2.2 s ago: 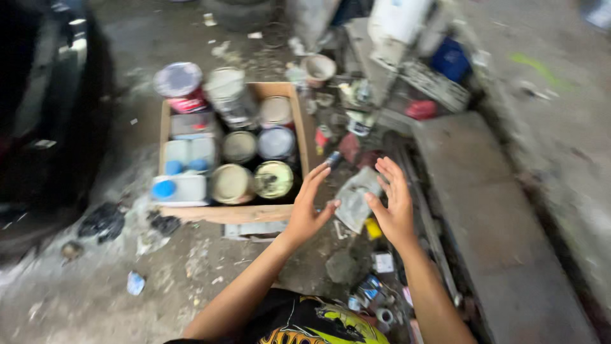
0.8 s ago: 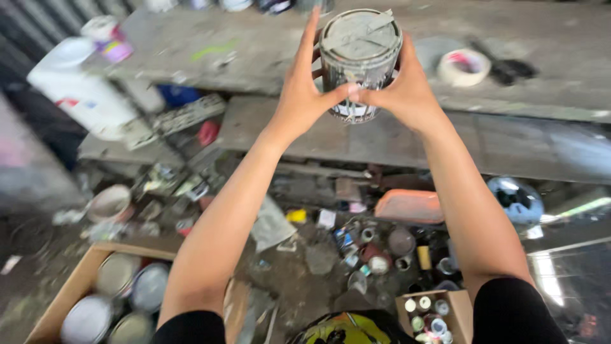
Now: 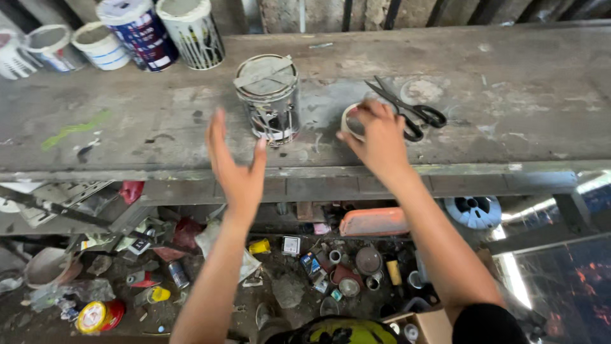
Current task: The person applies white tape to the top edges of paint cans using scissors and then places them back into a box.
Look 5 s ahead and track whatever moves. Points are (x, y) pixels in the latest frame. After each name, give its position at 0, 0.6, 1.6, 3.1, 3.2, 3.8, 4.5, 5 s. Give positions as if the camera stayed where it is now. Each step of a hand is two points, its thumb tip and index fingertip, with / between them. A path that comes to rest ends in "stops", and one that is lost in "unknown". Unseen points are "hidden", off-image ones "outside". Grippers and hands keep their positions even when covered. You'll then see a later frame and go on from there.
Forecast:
gray paint-stained metal can: (269, 97) (269, 97) (269, 97) (255, 117) (257, 117) (260, 117) (256, 115) (253, 116)
roll of white masking tape: (355, 121) (366, 133) (349, 138) (332, 94) (330, 94) (353, 85) (331, 90) (326, 98)
left hand: (269, 143)/(229, 114) (359, 153)/(361, 132) (329, 118)/(326, 114) (300, 127)/(233, 55) (295, 123)/(230, 53) (289, 129)/(236, 55) (265, 137)/(197, 68) (283, 119)/(203, 61)
right hand: (338, 140)/(351, 113) (363, 164)/(371, 140) (352, 153)/(355, 148) (309, 112)/(328, 113) (307, 115)/(325, 112) (321, 115)/(354, 110) (321, 122)/(321, 106) (327, 135)/(327, 116)

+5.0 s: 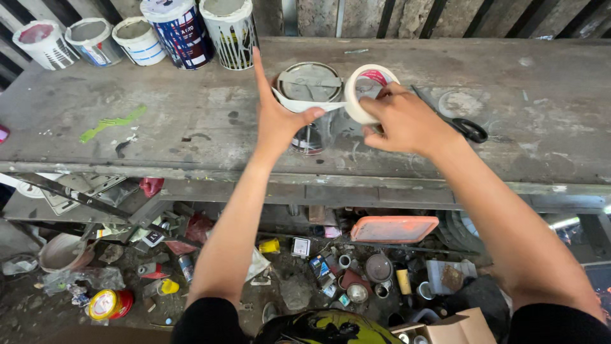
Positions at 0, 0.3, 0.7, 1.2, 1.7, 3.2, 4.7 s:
gray paint-stained metal can: (309, 103) (311, 114) (310, 107) (311, 96) (297, 109) (304, 114) (309, 116)
roll of white masking tape: (370, 93) (377, 82) (371, 74) (371, 85) (419, 71) (396, 134) (396, 134)
left hand: (323, 112)/(252, 50) (310, 125)/(271, 50) (294, 117)/(288, 47) (344, 118)/(255, 73) (303, 125)/(243, 52) (312, 131)/(261, 65) (310, 129)/(303, 119)
right hand: (365, 130)/(366, 112) (357, 104)/(376, 89) (350, 99)/(363, 80) (359, 116)/(358, 103) (399, 88)/(408, 76) (334, 112)/(342, 115) (317, 132)/(319, 117)

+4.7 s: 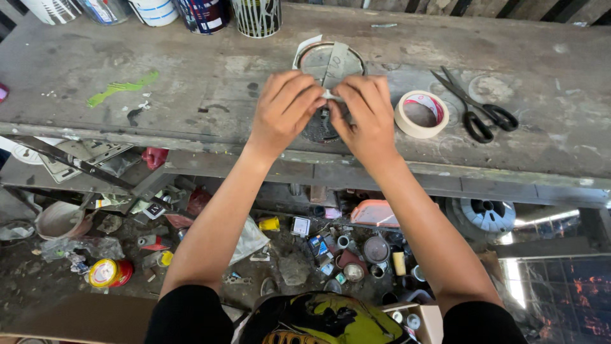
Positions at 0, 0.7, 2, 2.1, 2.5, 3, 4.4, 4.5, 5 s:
gray paint-stained metal can: (327, 86) (345, 73) stops
roll of white masking tape: (421, 114) (427, 102) (440, 114) (440, 120) (442, 119) (446, 113) (438, 120) (436, 121) (431, 112)
left hand: (324, 100)/(317, 88) (390, 135)/(392, 114) (412, 139)/(410, 121) (415, 137)/(414, 119) (412, 142)/(411, 125) (401, 133)/(414, 115) (401, 133)/(402, 122) (399, 134)/(400, 123) (383, 113)/(381, 108)
right hand: (332, 103)/(336, 87) (429, 130)/(433, 116) (433, 149)/(434, 134) (435, 148)/(437, 134) (439, 149)/(441, 132) (440, 141)/(443, 123) (430, 146)/(436, 118) (428, 146)/(434, 118) (435, 140)/(441, 115)

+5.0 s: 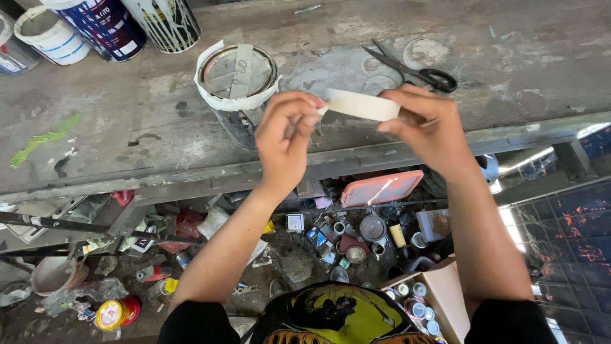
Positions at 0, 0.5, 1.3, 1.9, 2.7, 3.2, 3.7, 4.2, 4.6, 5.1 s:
roll of white masking tape: (362, 104) (380, 69) (363, 77) (371, 81) (368, 78) (364, 82) (375, 76) stops
left hand: (316, 116)/(312, 111) (344, 121)/(340, 115) (338, 94)/(332, 92) (333, 96)/(326, 89) (340, 94)/(338, 95) (333, 102)/(329, 89) (348, 97)/(343, 87) (346, 99)/(340, 85) (344, 96)/(339, 91) (347, 104)/(346, 95)
right hand: (379, 128)/(379, 102) (386, 100)/(394, 74) (356, 113)/(365, 87) (374, 99)/(380, 91) (361, 111)/(373, 98) (369, 108)/(378, 98) (371, 111)/(382, 101) (366, 113)/(378, 102) (364, 116)/(379, 103) (371, 106)/(380, 97)

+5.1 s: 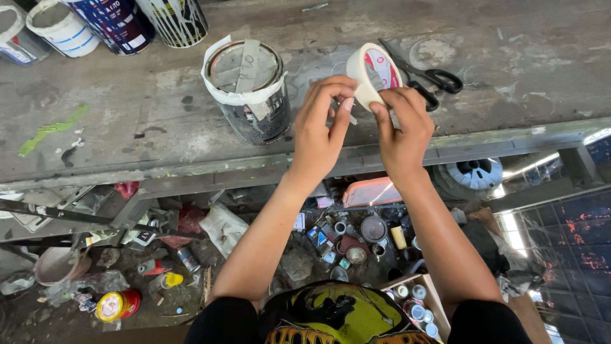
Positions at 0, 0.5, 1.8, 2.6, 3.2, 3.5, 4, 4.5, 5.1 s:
roll of white masking tape: (374, 77) (366, 83) (378, 88) (374, 102) (386, 103) (385, 102) (388, 100) (399, 94) (402, 88)
black-handled scissors: (422, 76) (422, 76) (467, 89) (450, 95) (460, 95) (458, 96) (481, 83) stops
left hand: (348, 101)/(347, 92) (353, 93)/(348, 82) (381, 86)/(389, 47) (382, 68)/(394, 37) (392, 73)/(406, 51) (388, 72)/(404, 49) (389, 63)/(393, 39) (356, 79)/(359, 73) (340, 123)/(345, 119)
right hand: (372, 104)/(382, 95) (367, 98)/(375, 94) (490, 134)/(504, 88) (480, 140)/(492, 101) (485, 130)/(499, 108) (492, 124)/(498, 104) (482, 110)/(513, 93) (399, 112)/(400, 107) (398, 114)/(400, 107)

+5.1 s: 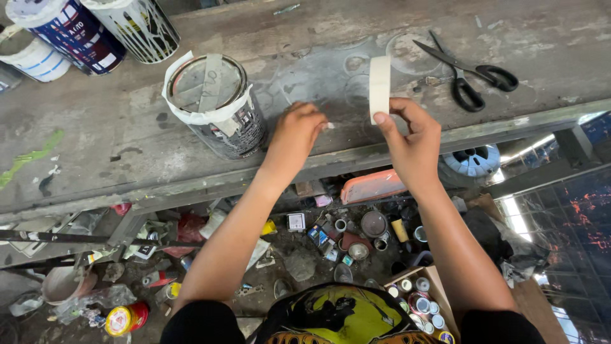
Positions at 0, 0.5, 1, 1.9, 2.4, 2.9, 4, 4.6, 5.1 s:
gray paint-stained metal can: (216, 105) (216, 105) (216, 105) (216, 105) (216, 105) (216, 105) (215, 119) (217, 121) (219, 126)
roll of white masking tape: (380, 89) (352, 98) (329, 111) (311, 153) (313, 142) (352, 83) (294, 95) (298, 92) (293, 105)
left hand: (322, 128)/(327, 123) (306, 221)/(315, 213) (289, 207)/(296, 190) (291, 176)/(283, 171) (275, 172)/(269, 167) (245, 164)/(156, 149) (259, 126)/(141, 100) (258, 124)/(139, 101) (248, 131)/(147, 97)
right hand: (378, 115)/(381, 108) (356, 130)/(362, 117) (338, 145)/(342, 132) (310, 192)/(318, 178) (308, 173)/(298, 146) (319, 111)/(329, 109) (250, 117)/(260, 116) (264, 124)/(258, 95) (287, 154)/(298, 125)

